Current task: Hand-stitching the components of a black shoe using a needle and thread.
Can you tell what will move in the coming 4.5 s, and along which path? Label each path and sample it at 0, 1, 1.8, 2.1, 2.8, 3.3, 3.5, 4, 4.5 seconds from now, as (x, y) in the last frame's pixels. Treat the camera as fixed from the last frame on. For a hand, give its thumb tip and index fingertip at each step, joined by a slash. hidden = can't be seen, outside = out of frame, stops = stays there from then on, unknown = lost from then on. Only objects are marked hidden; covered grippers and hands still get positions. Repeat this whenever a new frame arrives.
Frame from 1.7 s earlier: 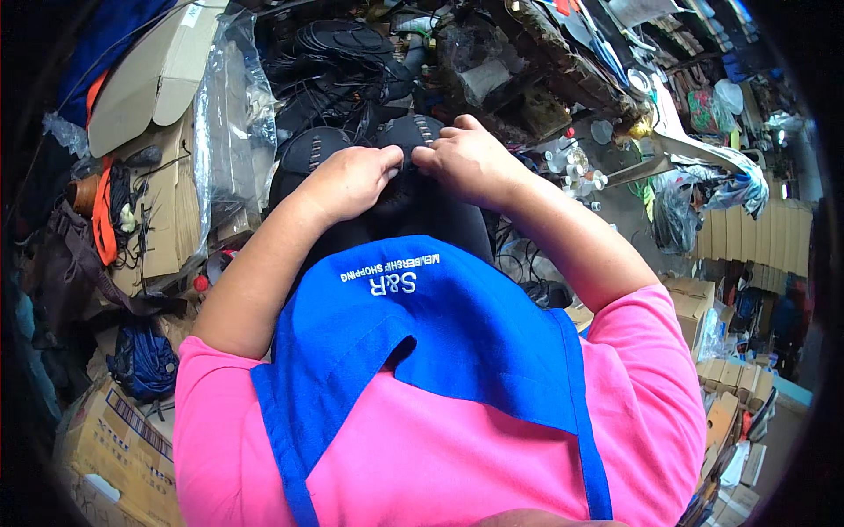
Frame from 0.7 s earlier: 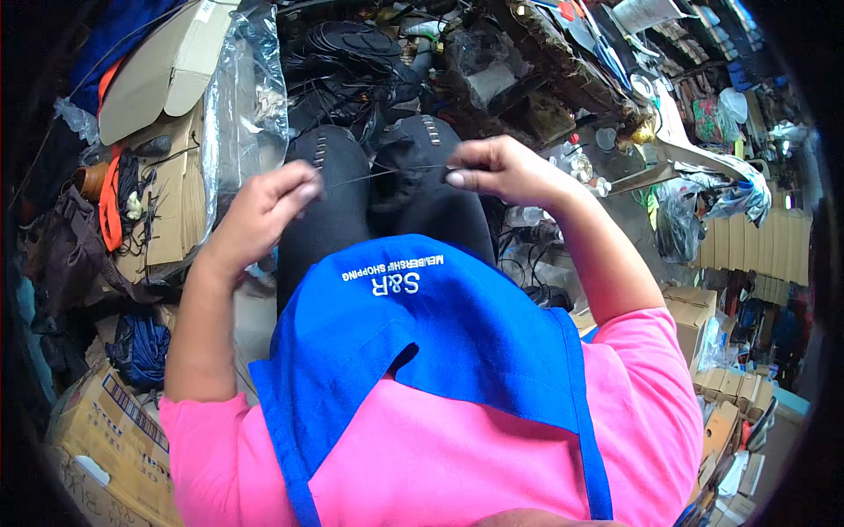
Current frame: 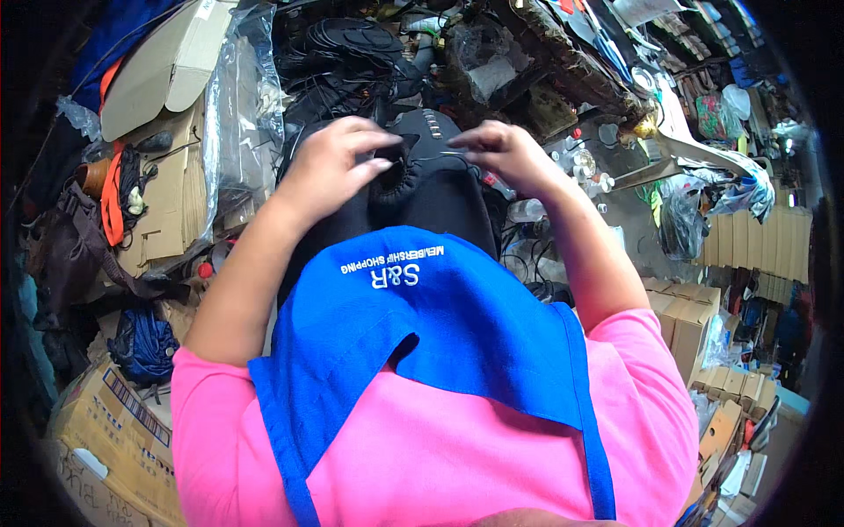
black leather shoe: (394, 171) (405, 176) (397, 171) (397, 171) (394, 164) (418, 175) (430, 177) (434, 182) (427, 160)
black stitching thread: (429, 157) hidden (391, 168) (432, 147) hidden hidden hidden (398, 197) (413, 175)
steel sewing needle: (452, 153) (425, 161) hidden hidden hidden hidden hidden hidden hidden
steel sewing needle: hidden hidden (350, 192) hidden hidden hidden hidden (296, 232) hidden
left hand: (375, 160)/(380, 142) (406, 172)/(420, 161) (354, 193)/(342, 184) (357, 98)/(380, 131) (368, 205)/(370, 180) (410, 215)/(415, 186) (417, 227)/(439, 195) (256, 227)/(301, 188) (247, 114)/(294, 83)
right hand: (475, 160)/(459, 146) (448, 170)/(438, 169) (446, 152)/(460, 146) (483, 95)/(468, 113) (427, 141)/(426, 116) (438, 167)/(457, 167) (463, 176)/(473, 175) (487, 185)/(500, 190) (463, 168)/(482, 159)

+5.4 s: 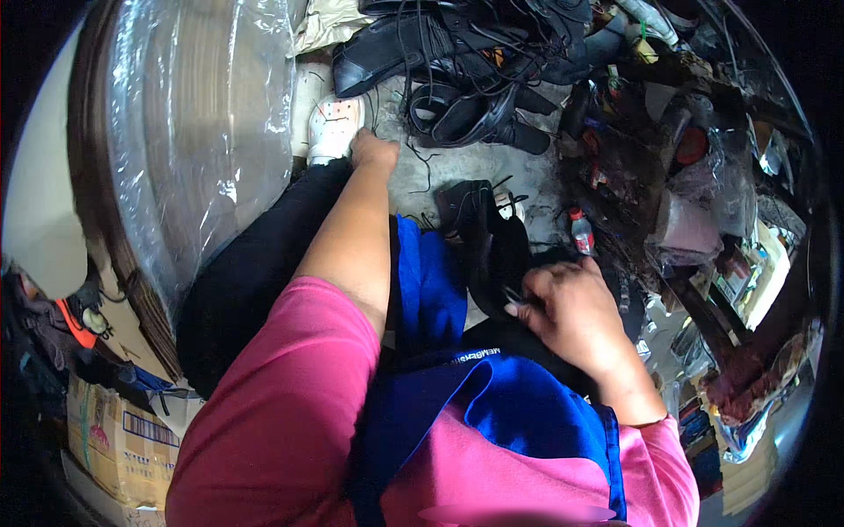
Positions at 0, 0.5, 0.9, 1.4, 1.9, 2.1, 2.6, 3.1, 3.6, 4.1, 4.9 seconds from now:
black leather shoe: (491, 250) (504, 236) (511, 237) (507, 285) (506, 285) (499, 286) (506, 285) (502, 264) (504, 241) (510, 243) (516, 240)
black stitching thread: (512, 296) (524, 300) (531, 299) hidden hidden hidden hidden hidden (535, 290) stops
black cord scrap: (373, 116) (387, 116) (399, 116) (399, 137) (120, 364) (128, 335) stops
left hand: (395, 146)/(368, 136) (406, 138)/(373, 130) (410, 138)/(397, 134) (413, 125)/(412, 108) (65, 323)/(51, 306) (105, 322)/(91, 310) (160, 365)/(99, 316) (337, 105)/(330, 106) (318, 110)/(310, 114) (341, 109)/(332, 112) (388, 150)/(390, 125)
right hand: (520, 312)/(538, 299) (533, 317)/(543, 300) (535, 315)/(550, 304) (522, 294)/(542, 277) (533, 279)/(550, 259) (533, 278)/(553, 256) (536, 289)/(555, 268) (531, 300)/(550, 289) (534, 305)/(552, 299) stops

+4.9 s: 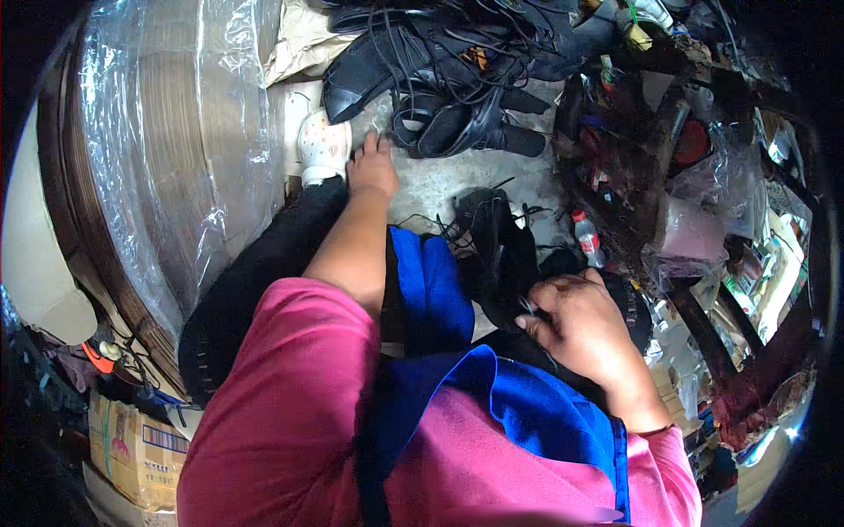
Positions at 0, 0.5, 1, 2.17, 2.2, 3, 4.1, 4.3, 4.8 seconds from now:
black leather shoe: (501, 257) (501, 255) (494, 255) (503, 252) (504, 252) (510, 278) (602, 323) (598, 318) (583, 326)
black stitching thread: (527, 306) (525, 304) (523, 303) (526, 304) (526, 304) hidden hidden hidden (592, 408)
short black cord scrap: hidden hidden hidden (363, 171) (364, 168) (395, 173) hidden hidden hidden
left hand: (379, 163)/(379, 138) (400, 156)/(368, 154) (391, 152)/(385, 153) (395, 173)/(393, 173) (396, 173)/(395, 173) (376, 181)/(388, 169) (160, 388)/(151, 383) (321, 280)/(321, 269) (334, 117)/(322, 96)
right hand: (529, 324)/(542, 313) (529, 326)/(539, 310) (527, 327)/(538, 312) (527, 323)/(542, 311) (527, 324)/(542, 312) (529, 314)/(552, 291) (619, 402)/(621, 379) (618, 408)/(621, 384) (608, 418)/(615, 414)

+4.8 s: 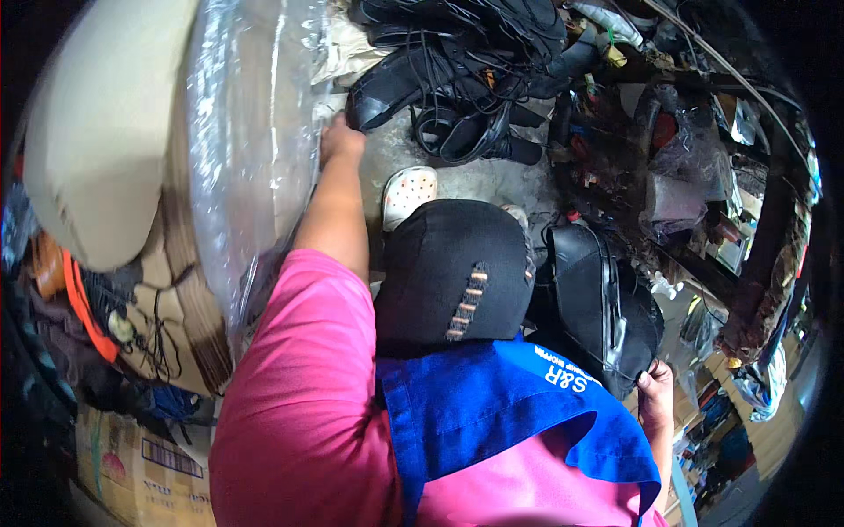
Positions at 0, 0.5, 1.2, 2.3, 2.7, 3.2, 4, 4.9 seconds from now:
black leather shoe: (600, 303) (598, 315) (605, 319) (602, 322) (599, 326) (566, 287) (582, 290) (545, 313)
black stitching thread: (622, 374) (618, 385) (620, 390) (617, 347) (624, 336) (614, 331) (593, 319) (531, 431)
short black cord scrap: hidden hidden (353, 139) (403, 283) (138, 343) hidden hidden hidden
left hand: (356, 132)/(342, 113) (351, 147)/(342, 123) (357, 152)/(347, 148) (392, 271)/(393, 254) (123, 354)/(115, 325) (79, 465)/(108, 418) (585, 347)/(575, 331) unknown
right hand: (639, 377)/(643, 376) (634, 383)/(640, 385) (631, 388)/(637, 389) (635, 359)/(635, 367) (647, 349)/(648, 357) (622, 312)/(622, 293) (610, 300)/(600, 284) (630, 309)/(648, 256)

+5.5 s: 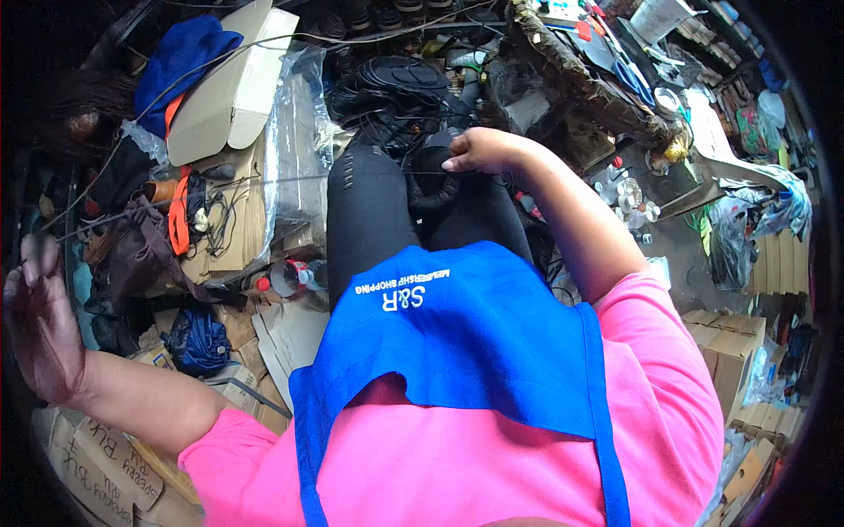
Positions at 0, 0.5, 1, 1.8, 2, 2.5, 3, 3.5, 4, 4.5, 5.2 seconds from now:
black stitching thread: (290, 179) (349, 197) (433, 171) (429, 176) (428, 176) (429, 177) (429, 180) (432, 174) (445, 168) (445, 168) (460, 170)
steel sewing needle: hidden hidden hidden (470, 161) (465, 161) (467, 161) (472, 166) (461, 164) (465, 170) (467, 168) (441, 168)
steel sewing needle: hidden hidden hidden hidden hidden hidden hidden hidden (443, 166) (444, 167) (467, 168)
right hand: (446, 171)/(457, 165) (453, 162)/(464, 144) (497, 183)/(512, 181) (483, 164)/(475, 156) (482, 170)/(472, 161) (486, 166)/(476, 161) (486, 167)/(474, 166) (483, 175)/(468, 161) (485, 174)/(465, 166) (488, 169)/(464, 163) (475, 175)/(462, 163)

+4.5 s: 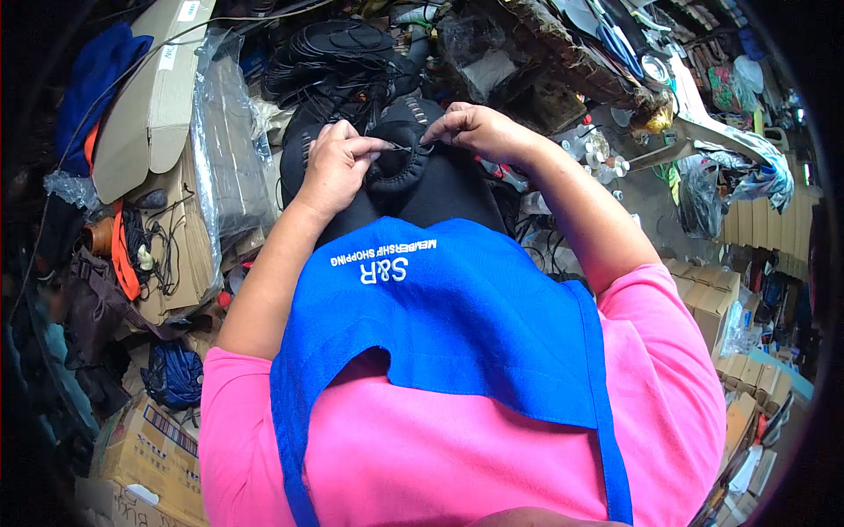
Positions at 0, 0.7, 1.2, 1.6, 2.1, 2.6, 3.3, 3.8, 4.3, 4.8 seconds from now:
black stitching thread: (402, 149) (419, 149) (430, 148) (440, 147) (442, 144) (385, 167) (382, 165) (439, 157) hidden hidden
steel sewing needle: (427, 146) (398, 149) hidden hidden hidden hidden hidden (469, 147) (431, 149) (433, 160)
steel sewing needle: (401, 148) (427, 146) (419, 145) (460, 150) hidden hidden hidden hidden hidden hidden
left hand: (375, 157)/(386, 147) (385, 160)/(392, 142) (390, 156)/(385, 151) (391, 153)/(392, 148) (403, 162)/(403, 154) (306, 192)/(312, 184) (233, 235)/(228, 228) (359, 175)/(366, 144) (414, 154)/(415, 145) (414, 171)/(433, 154)
right hand: (451, 146)/(423, 142) (437, 154)/(420, 141) (426, 146)/(432, 143) (463, 164)/(466, 160) (463, 130)/(462, 118) (493, 148)/(484, 141) (532, 162)/(528, 147) (494, 155)/(478, 138) (448, 151)/(437, 140) (467, 167)/(447, 162)

